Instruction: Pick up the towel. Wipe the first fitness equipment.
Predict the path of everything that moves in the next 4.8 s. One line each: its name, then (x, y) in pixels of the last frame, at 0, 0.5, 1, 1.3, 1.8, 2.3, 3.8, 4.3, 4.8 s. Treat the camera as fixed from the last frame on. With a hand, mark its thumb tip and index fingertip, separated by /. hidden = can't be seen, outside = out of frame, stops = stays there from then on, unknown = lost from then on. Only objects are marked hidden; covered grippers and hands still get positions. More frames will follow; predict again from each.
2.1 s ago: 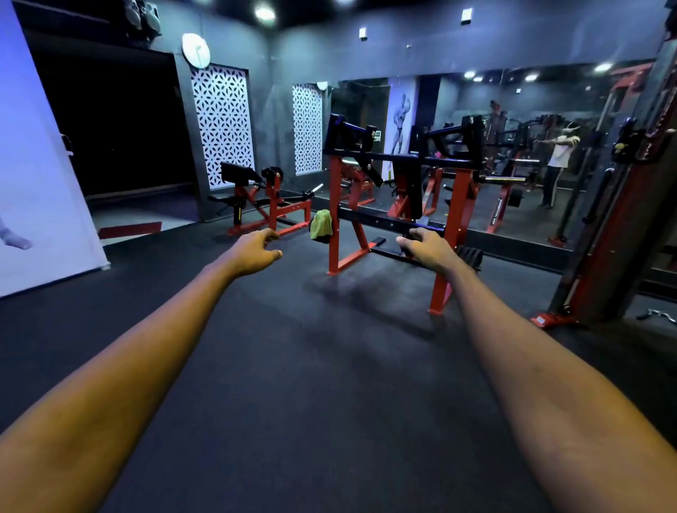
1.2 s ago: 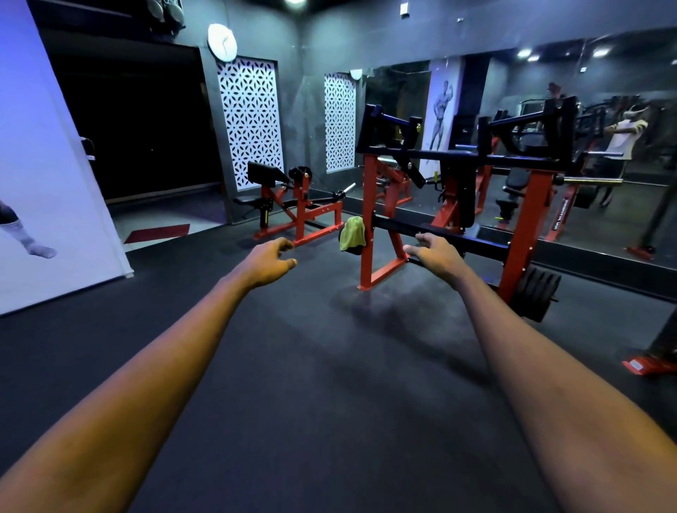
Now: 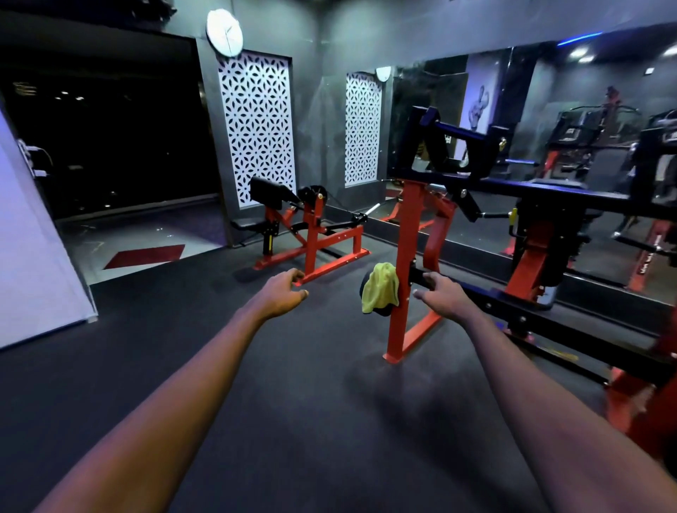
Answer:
yellow-green towel: (380, 288) (380, 288) (380, 288) (380, 288) (380, 288) (382, 285) (346, 241) (316, 223) (296, 223)
left hand: (307, 291)/(303, 276) (319, 234)/(316, 225) (332, 214)/(330, 209) (343, 216)/(342, 213) (353, 231)/(353, 229) (361, 247)/(362, 248) (333, 225)/(335, 232) (309, 219)/(313, 220) (282, 205)/(283, 208)
right hand: (412, 292)/(422, 276) (381, 239)/(390, 233) (376, 215)/(383, 211) (377, 220)/(384, 218) (381, 242)/(386, 244) (388, 265)/(389, 268) (347, 211)/(343, 213) (318, 185)/(318, 187) (309, 197)/(308, 194)

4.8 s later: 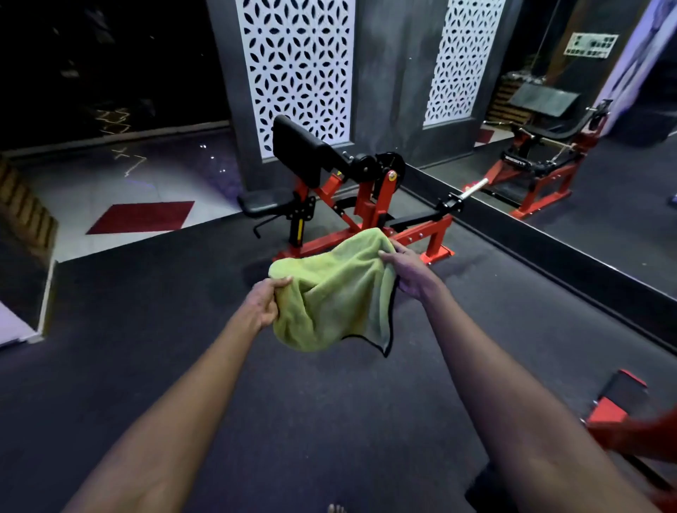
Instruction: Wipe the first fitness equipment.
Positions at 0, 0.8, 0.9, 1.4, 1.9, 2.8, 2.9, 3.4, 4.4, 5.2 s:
yellow-green towel: (334, 294) (300, 230) (296, 225) (275, 194) (272, 181) (261, 169) (258, 172) (268, 176) (323, 153) (327, 157)
left hand: (292, 285)/(296, 281) (249, 196)/(247, 196) (247, 201)/(246, 195) (247, 159)/(241, 167) (260, 156)/(259, 150) (254, 126)/(254, 132) (254, 131)/(251, 133) (255, 134)/(255, 136) (279, 129)/(283, 127) (294, 126)/(301, 128)
right hand: (377, 257)/(374, 243) (342, 179)/(342, 182) (329, 179)/(335, 178) (285, 151)/(288, 152) (270, 147)/(263, 141) (253, 137)/(252, 137) (251, 140)/(251, 138) (250, 139)/(259, 142) (304, 138)/(313, 129) (308, 134)/(316, 132)

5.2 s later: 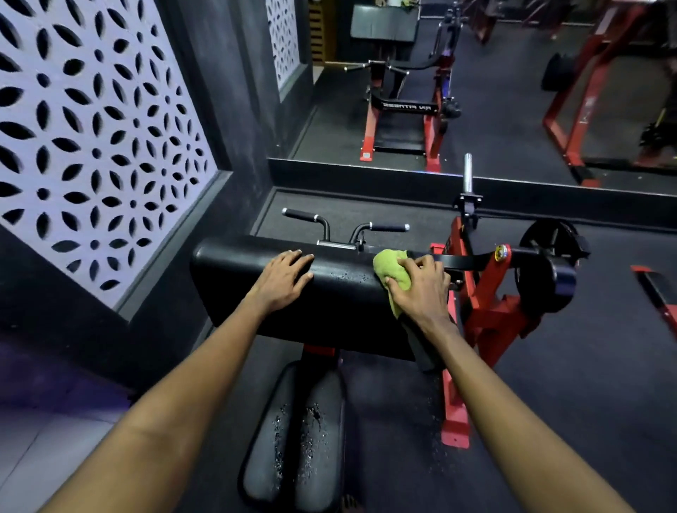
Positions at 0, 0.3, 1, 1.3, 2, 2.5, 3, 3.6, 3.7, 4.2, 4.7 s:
yellow-green towel: (396, 280) (382, 277) (348, 271) (379, 270) (311, 260) (271, 256) (289, 253) (257, 249) (223, 246) (224, 241) (245, 240)
left hand: (310, 272)/(307, 257) (284, 264)/(285, 250) (283, 264)/(287, 250) (257, 255)/(260, 246) (246, 253)/(251, 245) (223, 245)/(237, 242) (215, 243)/(228, 244) (211, 237)/(229, 241) (214, 236)/(229, 239) (221, 239)/(237, 241) (227, 240)/(244, 240)
right hand: (391, 280)/(402, 263) (365, 274)/(385, 258) (339, 272)/(356, 253) (365, 264)/(386, 252) (296, 261)/(317, 245) (255, 256)/(278, 242) (267, 241)/(290, 239) (241, 245)/(260, 235) (211, 248)/(231, 235) (214, 239)/(236, 233) (233, 236)/(255, 231)

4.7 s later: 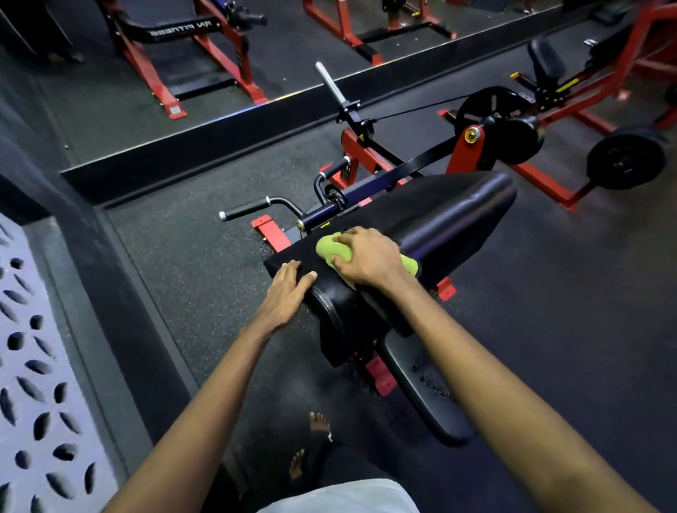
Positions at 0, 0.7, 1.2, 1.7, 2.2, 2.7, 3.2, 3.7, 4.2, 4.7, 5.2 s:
yellow-green towel: (345, 255) (311, 254) (286, 252) (291, 251) (291, 246) (276, 252) (285, 262) (289, 248) (282, 246) (286, 246) (299, 240)
left hand: (315, 272)/(299, 264) (277, 269)/(272, 259) (267, 266)/(272, 257) (268, 268)/(270, 256) (274, 271)/(267, 257) (260, 278)/(268, 257) (253, 265)/(267, 261) (270, 261)/(271, 265) (277, 263)/(274, 260) (277, 264)/(266, 259) (275, 262)/(272, 251)
right hand: (333, 260)/(336, 240) (297, 256)/(295, 241) (274, 257)/(274, 243) (284, 253)/(284, 239) (285, 248)/(284, 235) (272, 261)/(268, 249) (276, 287)/(263, 273) (286, 246)/(289, 236) (275, 249)/(272, 240) (281, 248)/(279, 237) (293, 242)/(292, 232)

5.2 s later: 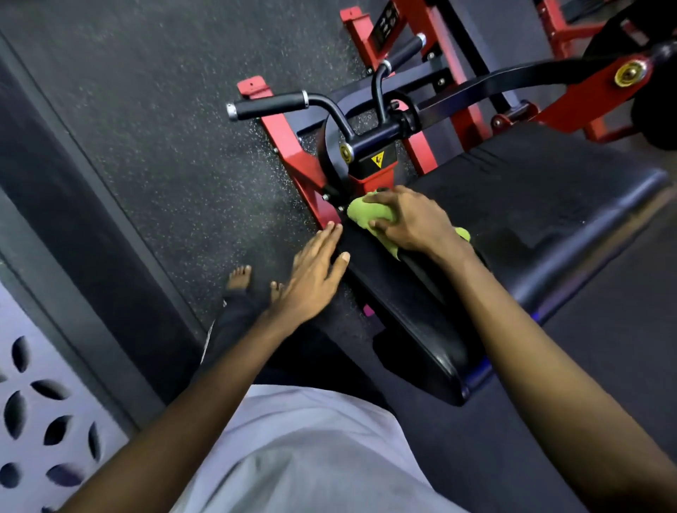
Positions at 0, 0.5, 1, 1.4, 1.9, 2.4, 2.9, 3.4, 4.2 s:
yellow-green towel: (378, 218) (363, 216) (373, 208) (396, 195) (403, 180) (410, 178) (375, 202) (393, 194) (482, 202)
left hand: (346, 254)/(335, 224) (335, 254)/(332, 227) (339, 250)/(336, 228) (345, 248)/(343, 225) (349, 244)/(346, 223) (346, 245)/(346, 225) (343, 249)/(344, 232) (353, 236)/(353, 219) (386, 239)/(371, 208)
right hand: (371, 222)/(366, 197) (349, 230)/(344, 202) (359, 221)/(360, 192) (382, 201)/(392, 175) (387, 189)/(399, 168) (399, 180)/(408, 160) (362, 198)/(368, 182) (388, 199)/(386, 173) (483, 207)/(495, 175)

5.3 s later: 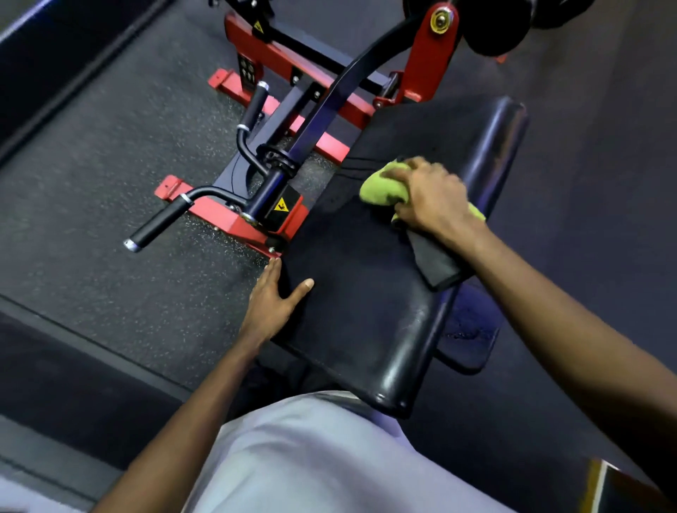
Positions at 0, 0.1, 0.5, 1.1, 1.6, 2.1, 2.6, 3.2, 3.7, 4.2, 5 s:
yellow-green towel: (398, 191) (394, 191) (358, 228) (313, 222) (329, 200) (316, 198) (325, 181) (314, 196) (317, 190) (343, 164) (355, 172)
left hand: (310, 281)/(277, 260) (310, 281)/(277, 260) (307, 279)/(284, 256) (302, 284)/(281, 256) (304, 284)/(286, 243) (307, 280)/(286, 244) (304, 278)/(287, 230) (302, 277)/(285, 238) (302, 281)/(285, 245) (310, 255)/(297, 225) (334, 223)/(317, 199)
right hand: (395, 213)/(385, 176) (397, 214)/(388, 179) (360, 246)/(346, 202) (312, 245)/(294, 219) (321, 224)/(323, 190) (317, 213)/(309, 190) (323, 193)/(319, 176) (301, 201)/(307, 191) (304, 194)/(312, 183) (348, 175)/(344, 155) (360, 186)/(349, 165)

